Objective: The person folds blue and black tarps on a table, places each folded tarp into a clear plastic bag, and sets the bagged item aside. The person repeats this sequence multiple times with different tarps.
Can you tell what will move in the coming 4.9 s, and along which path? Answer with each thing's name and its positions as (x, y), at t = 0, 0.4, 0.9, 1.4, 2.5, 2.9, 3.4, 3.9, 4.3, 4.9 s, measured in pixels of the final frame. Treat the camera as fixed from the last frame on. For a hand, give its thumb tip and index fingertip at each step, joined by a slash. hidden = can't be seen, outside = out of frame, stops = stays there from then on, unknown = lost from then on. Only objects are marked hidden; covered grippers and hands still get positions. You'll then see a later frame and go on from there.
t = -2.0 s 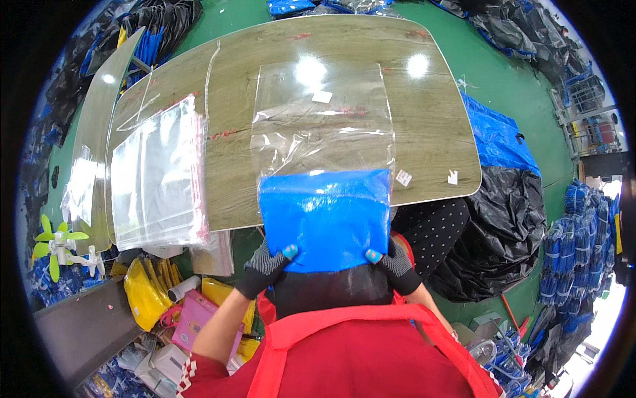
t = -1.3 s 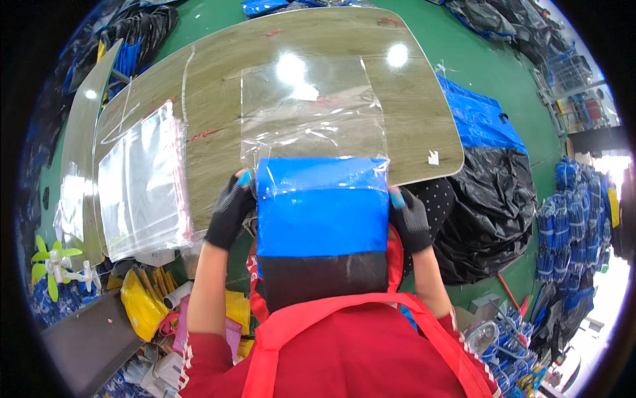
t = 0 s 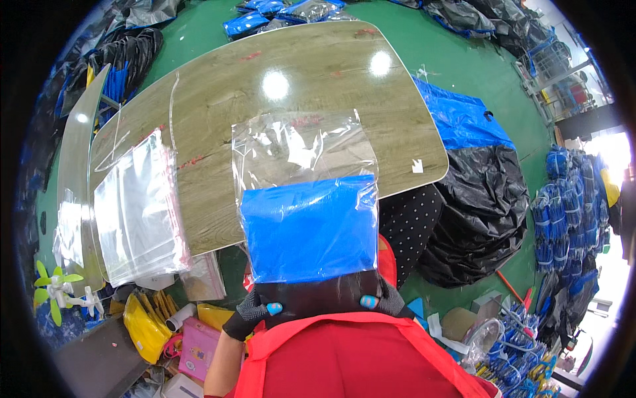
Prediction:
folded blue and black tarp: (312, 249) (324, 252) (315, 249) (309, 250) (298, 140) (302, 152) (281, 122) (269, 132) (270, 69) (309, 228)
clear plastic bag: (306, 197) (314, 201) (311, 212) (307, 221) (274, 119) (287, 149) (283, 126) (270, 133) (268, 56) (306, 206)
left hand: (275, 295)/(275, 267) (281, 263)/(282, 241) (272, 274)/(270, 245) (253, 260)/(261, 242) (300, 231)/(305, 216) (288, 199)/(290, 132) (209, 147)/(174, 120) (158, 167)/(177, 148) (104, 66)/(125, 50) (216, 121)/(231, 128)
right hand: (362, 287)/(361, 260) (370, 248)/(363, 235) (366, 239)/(358, 222) (353, 258)/(349, 232) (353, 195)/(368, 150) (346, 213)/(360, 117) (405, 124)/(421, 103) (384, 120)/(379, 104) (423, 10)/outside (312, 99)/(304, 91)

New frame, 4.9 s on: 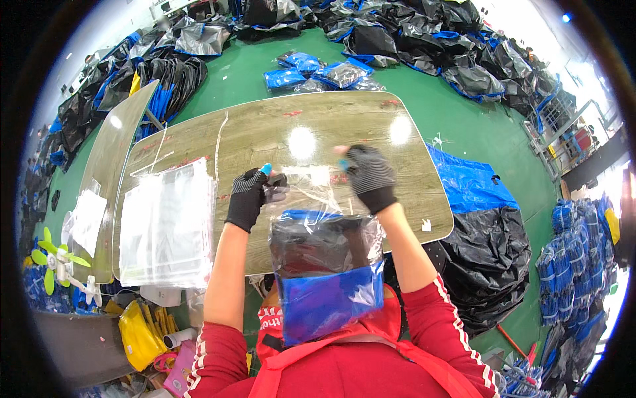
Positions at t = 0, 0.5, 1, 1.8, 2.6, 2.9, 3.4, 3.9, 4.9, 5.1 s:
folded blue and black tarp: (326, 274) (329, 271) (328, 275) (314, 284) (376, 54) hidden hidden hidden hidden hidden
clear plastic bag: (326, 254) (328, 252) (328, 261) (314, 280) (376, 54) hidden hidden hidden hidden hidden
large blue and black tarp with handles: (484, 229) (484, 229) (484, 229) (484, 229) (493, 173) (455, 222) (388, 231) (353, 224) (341, 188) (335, 200)
thin clear peel-off strip: hidden (312, 165) (482, 107) hidden hidden hidden hidden hidden hidden hidden
left hand: (266, 164)/(275, 174) (270, 174)/(277, 173) (259, 176)/(269, 181) (258, 217)/(259, 197) (301, 124)/(321, 125) (274, 129)/(285, 136) (222, 223)/(224, 213) (188, 287)/(182, 285) (348, 210)/(350, 181) (373, 211)/(376, 178)
right hand: (346, 161)/(340, 153) (292, 172)/(289, 166) (468, 102)/(473, 108) (369, 223)/(362, 205) (504, 183)/(507, 182) (470, 343)/(463, 331) (467, 247)/(496, 240) (461, 183)/(464, 183) (462, 170)/(462, 177) (452, 234)/(452, 234)

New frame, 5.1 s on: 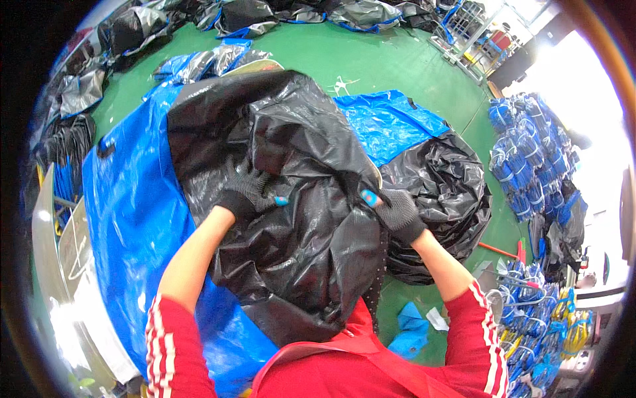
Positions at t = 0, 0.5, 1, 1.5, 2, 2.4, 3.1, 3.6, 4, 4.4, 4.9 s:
large blue and black tarp with handles: (234, 214) (226, 230) (207, 269) (228, 269) (234, 241) (241, 220) (198, 241) (216, 251) (204, 253) (226, 272) (249, 279)
left hand: (281, 203)/(271, 165) (283, 206)/(271, 170) (160, 361)/(147, 354) (170, 384)/(162, 378) (198, 333)/(175, 314) (308, 306)/(312, 276) (231, 242)/(211, 211) (209, 220)/(196, 191) (262, 257)/(243, 233) (216, 287)/(204, 266) (109, 291)/(99, 266)
right hand: (379, 197)/(381, 193) (324, 112)/(331, 89) (354, 127)/(381, 92) (389, 167)/(393, 145) (383, 131)/(402, 101) (338, 73)/(362, 44) (268, 92)/(270, 43) (343, 258)/(329, 239) (314, 225)/(290, 214) (363, 249)/(355, 246) (368, 270)/(354, 246)

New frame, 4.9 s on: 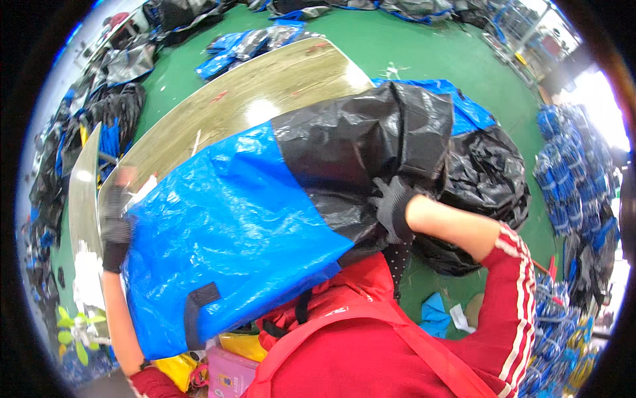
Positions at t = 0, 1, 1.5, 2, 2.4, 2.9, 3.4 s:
large blue and black tarp with handles: (283, 204) (310, 190) (286, 185) (277, 209) (252, 206) (275, 198) (287, 181)
left hand: (145, 224)/(140, 201) (363, 167)/(368, 138) (345, 185)/(356, 163) (168, 290)/(167, 283) (142, 283)/(147, 283) (243, 213)/(229, 183) (309, 200)/(293, 155)
right hand: (399, 237)/(390, 212) (417, 205)/(419, 185) (351, 135)/(355, 129) (358, 132)/(361, 125) (358, 122)/(366, 117) (353, 135)/(367, 130) (323, 180)/(315, 151)

